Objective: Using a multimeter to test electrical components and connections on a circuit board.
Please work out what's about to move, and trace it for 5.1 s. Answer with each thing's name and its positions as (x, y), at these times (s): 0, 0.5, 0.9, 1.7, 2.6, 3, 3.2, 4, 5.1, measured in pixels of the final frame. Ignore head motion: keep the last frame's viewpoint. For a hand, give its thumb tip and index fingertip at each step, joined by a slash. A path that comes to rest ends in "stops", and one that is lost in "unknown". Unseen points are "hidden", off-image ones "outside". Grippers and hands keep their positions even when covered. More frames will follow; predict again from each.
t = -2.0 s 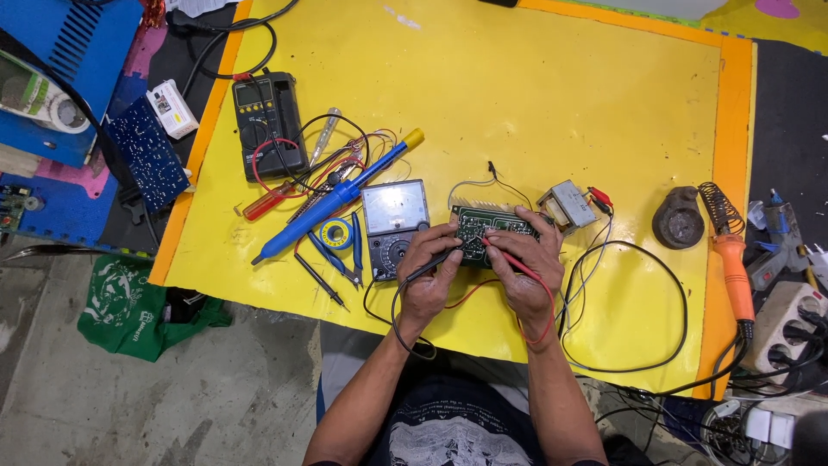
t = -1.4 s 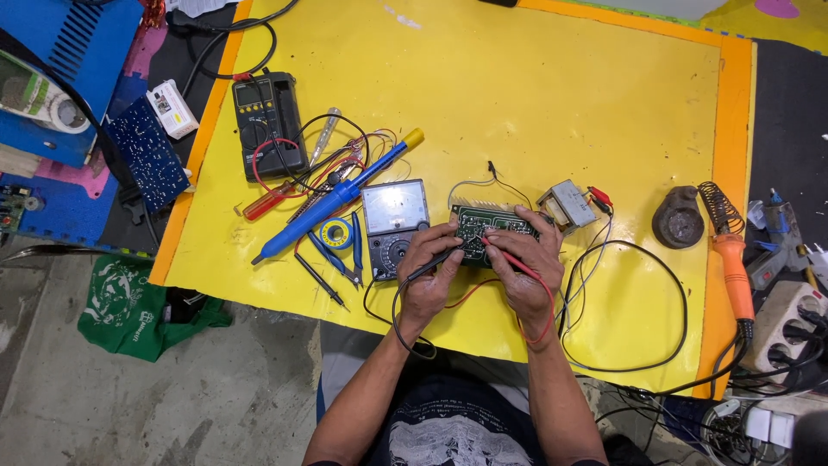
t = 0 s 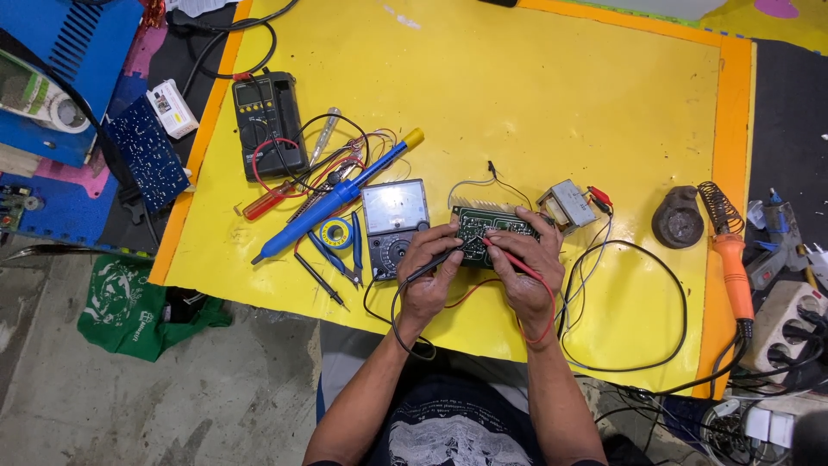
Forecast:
left hand: (460, 250)/(459, 242) (459, 250)/(460, 242) (459, 251)/(460, 241) (460, 250)/(461, 242) (462, 242)/(462, 232) (462, 238)/(462, 227) (463, 237)/(463, 227) (473, 242)/(470, 230) (455, 237)/(457, 229)
right hand: (488, 245)/(490, 241) (489, 246)/(491, 241) (488, 245)/(491, 240) (488, 245)/(491, 240) (502, 236)/(504, 231) (498, 233)/(501, 227) (499, 233)/(500, 229) (498, 238)/(501, 233) (491, 240)/(492, 241)

